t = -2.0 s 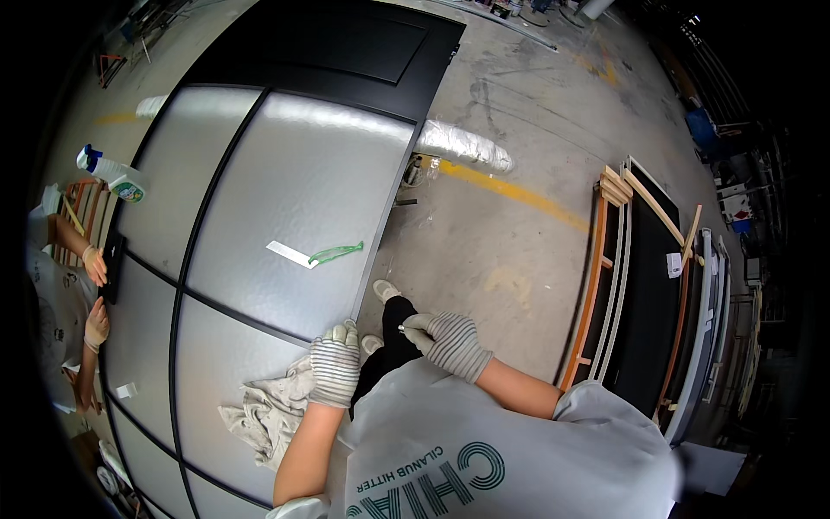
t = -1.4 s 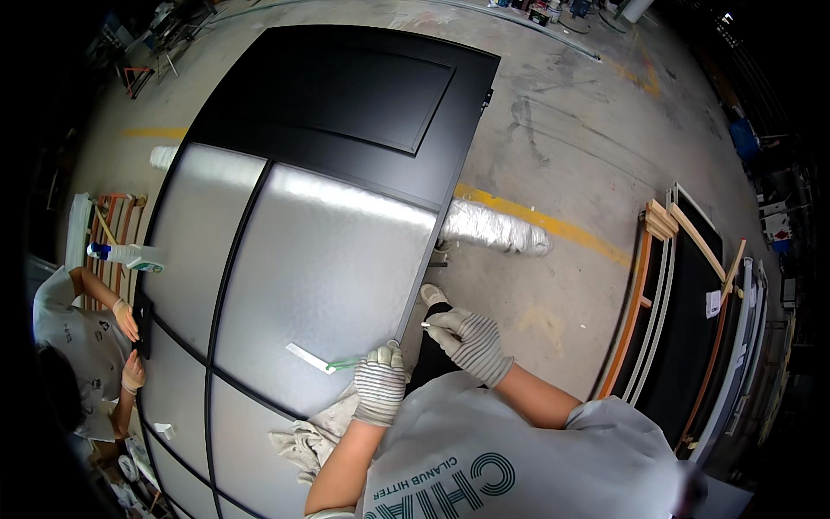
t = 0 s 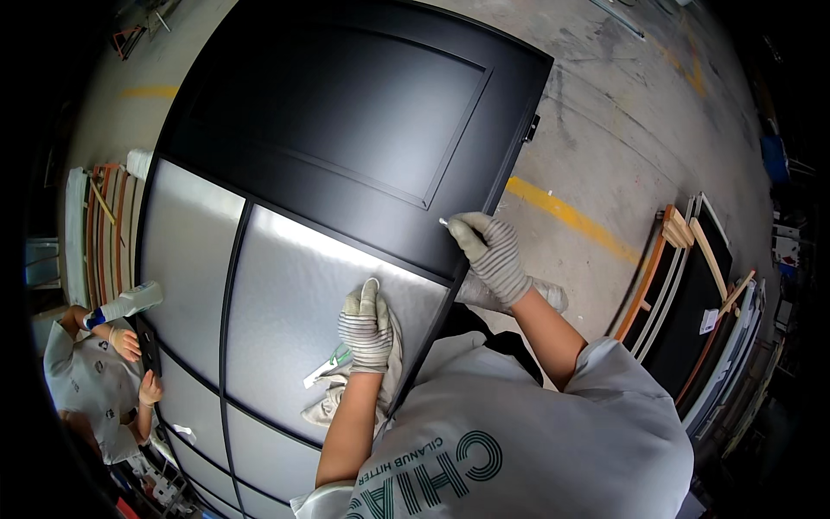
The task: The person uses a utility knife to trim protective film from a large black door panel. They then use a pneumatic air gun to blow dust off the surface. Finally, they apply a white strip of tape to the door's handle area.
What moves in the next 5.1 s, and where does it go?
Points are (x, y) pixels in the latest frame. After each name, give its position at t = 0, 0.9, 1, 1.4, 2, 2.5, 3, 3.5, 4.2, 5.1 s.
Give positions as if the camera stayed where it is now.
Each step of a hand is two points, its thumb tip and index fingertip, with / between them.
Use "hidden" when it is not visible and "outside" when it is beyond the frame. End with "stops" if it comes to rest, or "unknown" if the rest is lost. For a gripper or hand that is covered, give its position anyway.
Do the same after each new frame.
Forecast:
utility blade with green cord: (320, 372) (320, 372) (320, 372) (320, 372) (333, 358) (440, 201) (441, 185) (445, 189) (450, 187) (452, 181)
grey cleaning rag: (332, 401) (263, 433) (255, 443) (266, 431) stops
left hand: (375, 299)/(374, 280) (189, 501)/(172, 489) (190, 517)/(174, 507) outside unknown
right hand: (453, 230)/(450, 229) (449, 262)/(444, 263) (449, 266)/(445, 266) (424, 360)/(425, 350) (346, 356)/(342, 348) (451, 212)/(445, 199) (453, 183)/(453, 177) (454, 190)/(447, 184) (459, 184)/(453, 179) (462, 181)/(455, 173)

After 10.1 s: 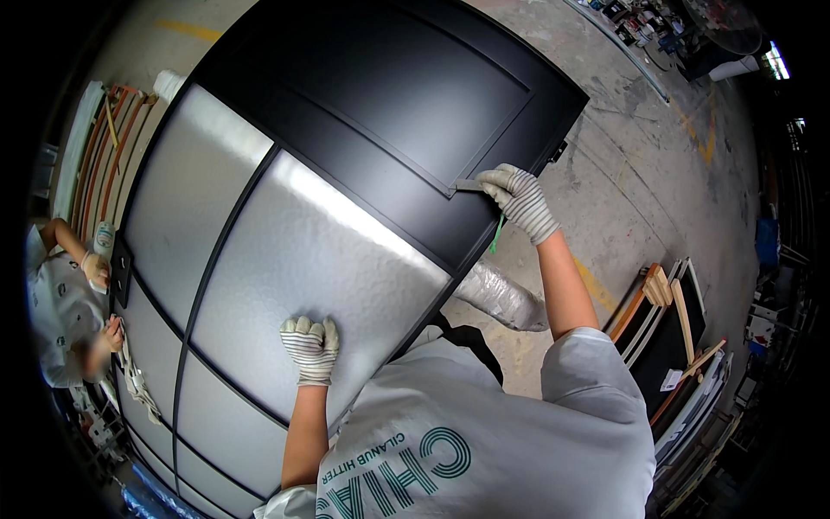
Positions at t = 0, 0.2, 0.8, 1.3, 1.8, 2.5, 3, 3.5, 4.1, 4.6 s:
utility blade with green cord: (473, 184) (473, 185) (474, 188) (474, 188) (472, 193) (453, 201) (570, 212) (442, 272) (357, 323) (372, 299)
left hand: (326, 320)/(321, 338) (326, 320)/(321, 338) (326, 320)/(322, 337) (326, 320)/(321, 338) (325, 319)/(320, 338) (329, 316)/(324, 335) (333, 311)/(327, 327) (377, 314)/(376, 306) (333, 337)/(343, 336) (357, 502)/(353, 504)
right hand: (486, 186)/(481, 179) (485, 186)/(480, 179) (487, 188)/(481, 181) (486, 188)/(481, 180) (488, 190)/(481, 186) (462, 202)/(454, 192) (557, 214)/(562, 210) (450, 285)/(454, 280) (360, 331)/(374, 312) (377, 306)/(389, 290)

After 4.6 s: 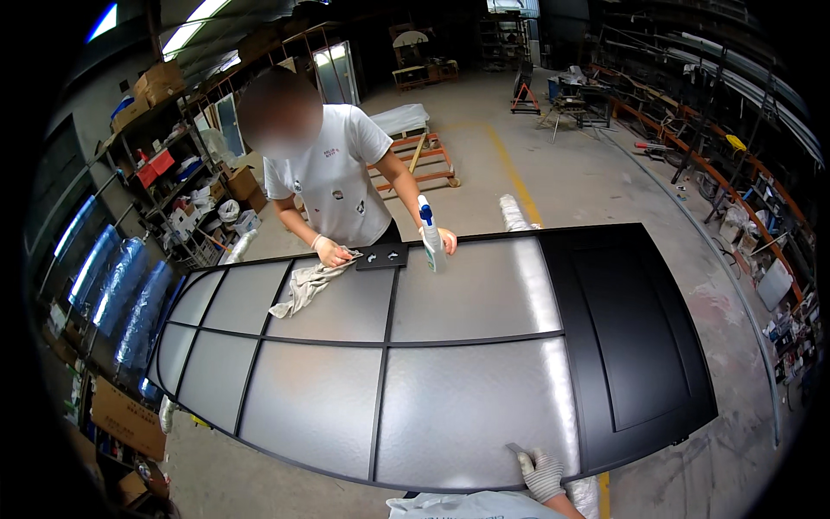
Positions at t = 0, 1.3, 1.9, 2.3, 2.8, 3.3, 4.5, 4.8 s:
utility blade with green cord: (517, 452) (566, 436) (573, 435) (571, 434) (574, 436) (560, 432) stops
left hand: outside (390, 406)/(377, 383) (389, 400)/(384, 378) (390, 399)/(385, 376) (386, 392)/(386, 371) (375, 383)/(377, 365) (372, 375)/(377, 358) (373, 375)/(377, 358)
right hand: (519, 456)/(528, 457) (564, 445)/(571, 447) (570, 443)/(577, 445) (569, 442)/(577, 445) (570, 444)/(576, 448) (558, 440)/(564, 443) stops

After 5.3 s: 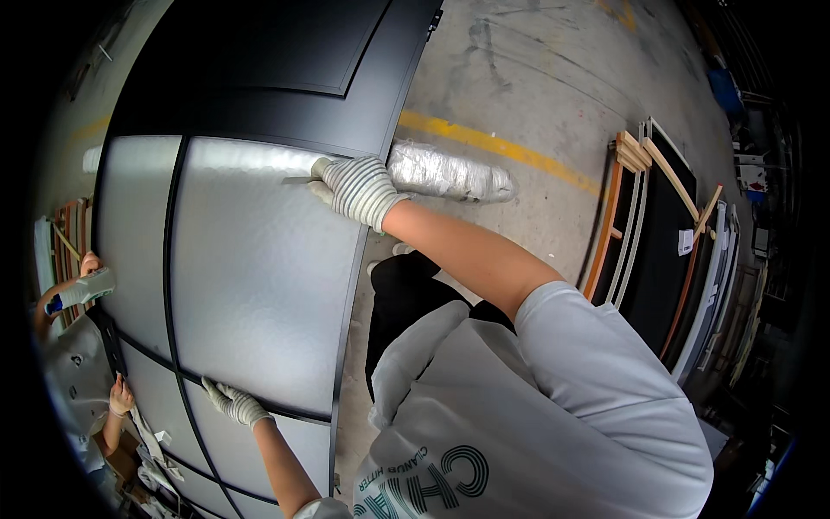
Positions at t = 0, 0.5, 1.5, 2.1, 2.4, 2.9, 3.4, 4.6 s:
utility blade with green cord: (302, 180) (298, 188) (297, 195) (305, 184) (310, 178) (313, 170) (310, 176) (320, 163)
right hand: (314, 187)/(325, 178) (313, 191)/(324, 184) (311, 198)/(320, 190) (316, 190)/(327, 179) (321, 186)/(334, 173) (322, 178)/(333, 167) (319, 183)/(331, 169) (323, 169)/(342, 156)

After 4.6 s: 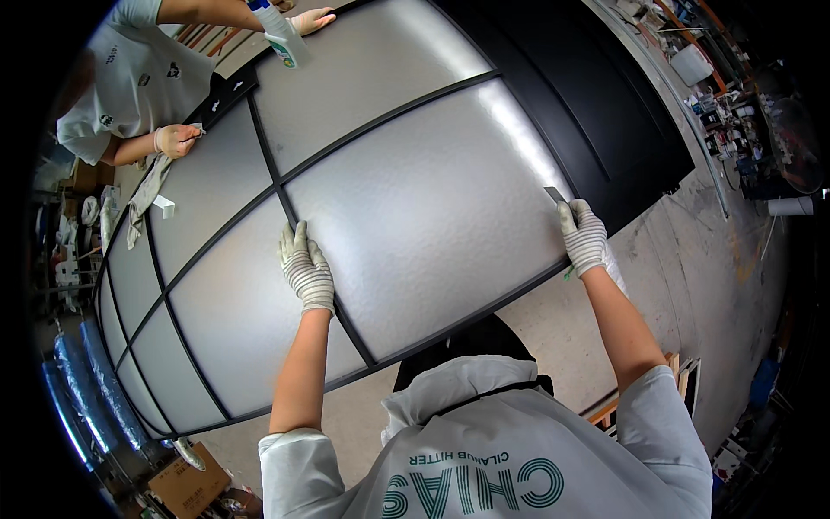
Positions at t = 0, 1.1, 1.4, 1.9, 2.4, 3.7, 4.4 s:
utility blade with green cord: (556, 197) (552, 209) (555, 207) (561, 203) (557, 202) (351, 200) (454, 229)
left hand: (310, 244)/(302, 222) (327, 199)/(291, 193) (362, 201)/(325, 186) (463, 235)/(439, 195) (377, 230)/(346, 205) unknown
right hand: (560, 204)/(568, 208) (553, 217)/(560, 220) (557, 216)/(563, 221) (561, 214)/(569, 218) (554, 206)/(559, 216) (362, 208)/(352, 196) (454, 234)/(460, 234)

